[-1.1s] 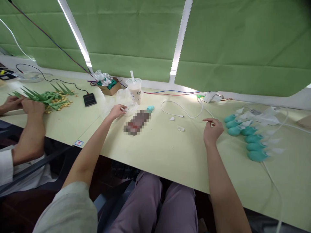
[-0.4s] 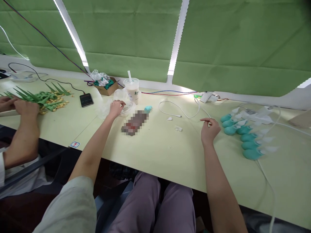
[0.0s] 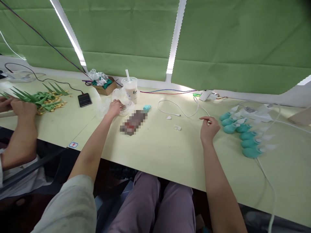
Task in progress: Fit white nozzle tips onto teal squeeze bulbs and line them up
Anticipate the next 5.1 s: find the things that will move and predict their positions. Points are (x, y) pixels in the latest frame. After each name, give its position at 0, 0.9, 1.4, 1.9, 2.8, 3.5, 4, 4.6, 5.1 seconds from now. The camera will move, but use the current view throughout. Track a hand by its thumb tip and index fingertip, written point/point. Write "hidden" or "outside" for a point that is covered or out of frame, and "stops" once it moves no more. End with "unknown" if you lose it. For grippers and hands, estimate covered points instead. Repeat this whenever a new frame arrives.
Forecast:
left hand: (122, 107)/(124, 106) (126, 106)/(127, 104) (125, 108)/(126, 108) (123, 107)/(124, 105) (127, 105)/(126, 103) (124, 103)/(125, 103) (125, 104)/(125, 102) (123, 112)/(124, 111) (114, 102)/(119, 101)

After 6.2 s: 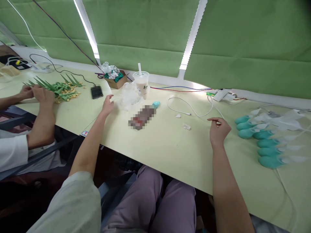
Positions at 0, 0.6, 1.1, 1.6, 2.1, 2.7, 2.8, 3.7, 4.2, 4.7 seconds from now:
white pointed nozzle tip: (178, 116) (178, 116) (178, 116) (178, 116) (178, 116) hidden hidden (182, 115) (191, 118) (192, 119)
left hand: (115, 101)/(115, 95) (132, 108)/(132, 111) (123, 102)/(123, 102) (121, 111)/(121, 109) (146, 103)/(143, 101) (193, 118)/(188, 113) (194, 117)/(189, 113) (181, 117)/(183, 116) (192, 120)/(192, 118) (192, 119)/(193, 118)
right hand: (215, 123)/(208, 120) (214, 122)/(208, 120) (216, 122)/(209, 119) (216, 122)/(209, 119) (207, 120)/(202, 116) (192, 118)/(190, 118) (192, 118)/(191, 119) (194, 118)/(193, 119) stops

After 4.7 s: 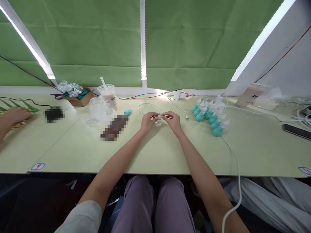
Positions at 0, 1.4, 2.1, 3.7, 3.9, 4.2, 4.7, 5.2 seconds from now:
white pointed nozzle tip: (159, 116) (163, 120) (161, 116) (154, 114) (152, 112) (155, 115) (159, 120) (161, 121)
white plastic nozzle collar: (158, 124) (165, 123) (163, 118) (162, 120) (165, 119) (165, 118) (163, 119) (163, 121)
left hand: (159, 117)/(160, 116) (163, 120)/(166, 121) (161, 117)/(164, 113) (157, 115)/(154, 114) (155, 114)/(154, 114) unknown
right hand: (161, 115)/(161, 116) (164, 121)/(167, 119) (164, 115)/(160, 115) (160, 120)/(161, 119) (162, 118)/(163, 117) (162, 119)/(164, 116) (162, 120)/(162, 117) (163, 122)/(164, 119)

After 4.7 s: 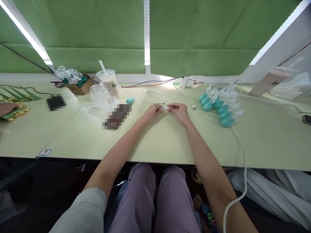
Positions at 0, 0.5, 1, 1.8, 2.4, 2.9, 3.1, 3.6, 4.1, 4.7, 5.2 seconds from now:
white pointed nozzle tip: (163, 109) (165, 110) (165, 110) (166, 115) (157, 106) (158, 106) (161, 107) stops
white plastic nozzle collar: (167, 108) (167, 110) (168, 110) (168, 115) (159, 105) (160, 106) (164, 107) (165, 109) hidden hidden hidden
left hand: (163, 111)/(163, 112) (166, 112)/(164, 115) (164, 111)/(165, 114) (165, 116)/(165, 119) (158, 109)/(157, 105) (158, 108)/(155, 106) (162, 110)/(160, 108) (166, 112)/(164, 109) (167, 109)/(164, 108) stops
right hand: (166, 110)/(166, 106) (167, 111)/(168, 108) (167, 110)/(169, 109) (167, 117)/(170, 115) (163, 113)/(164, 106) (157, 124)/(158, 124) (165, 107)/(166, 108) stops

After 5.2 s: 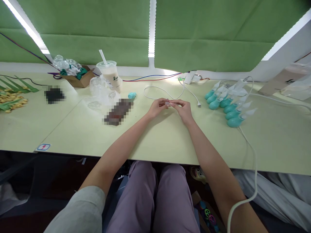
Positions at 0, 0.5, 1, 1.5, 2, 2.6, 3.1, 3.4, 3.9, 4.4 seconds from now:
teal squeeze bulb: (132, 96) (132, 96) (132, 96) (132, 96) (132, 96) (148, 99) (162, 102) (165, 104) (165, 106) (166, 108)
white pointed nozzle tip: (168, 104) (167, 103) (170, 104) (167, 104) (169, 103) (172, 106) (177, 101) (181, 100) (177, 104) (177, 106)
left hand: (171, 106)/(170, 102) (170, 104)/(169, 101) (171, 104)/(170, 103) (169, 104)/(169, 102) (155, 98)/(156, 94) (133, 99)/(134, 96) (161, 106)/(164, 97) (164, 108)/(167, 101) (168, 108)/(167, 104) (171, 109)/(168, 107)
right hand: (170, 103)/(169, 103) (169, 104)/(168, 101) (169, 104)/(168, 101) (168, 104)/(168, 102) (170, 104)/(170, 102) (172, 103)/(170, 102) (172, 102)/(173, 99) (175, 101)/(175, 99) (172, 106)/(172, 104) (171, 108)/(171, 105)

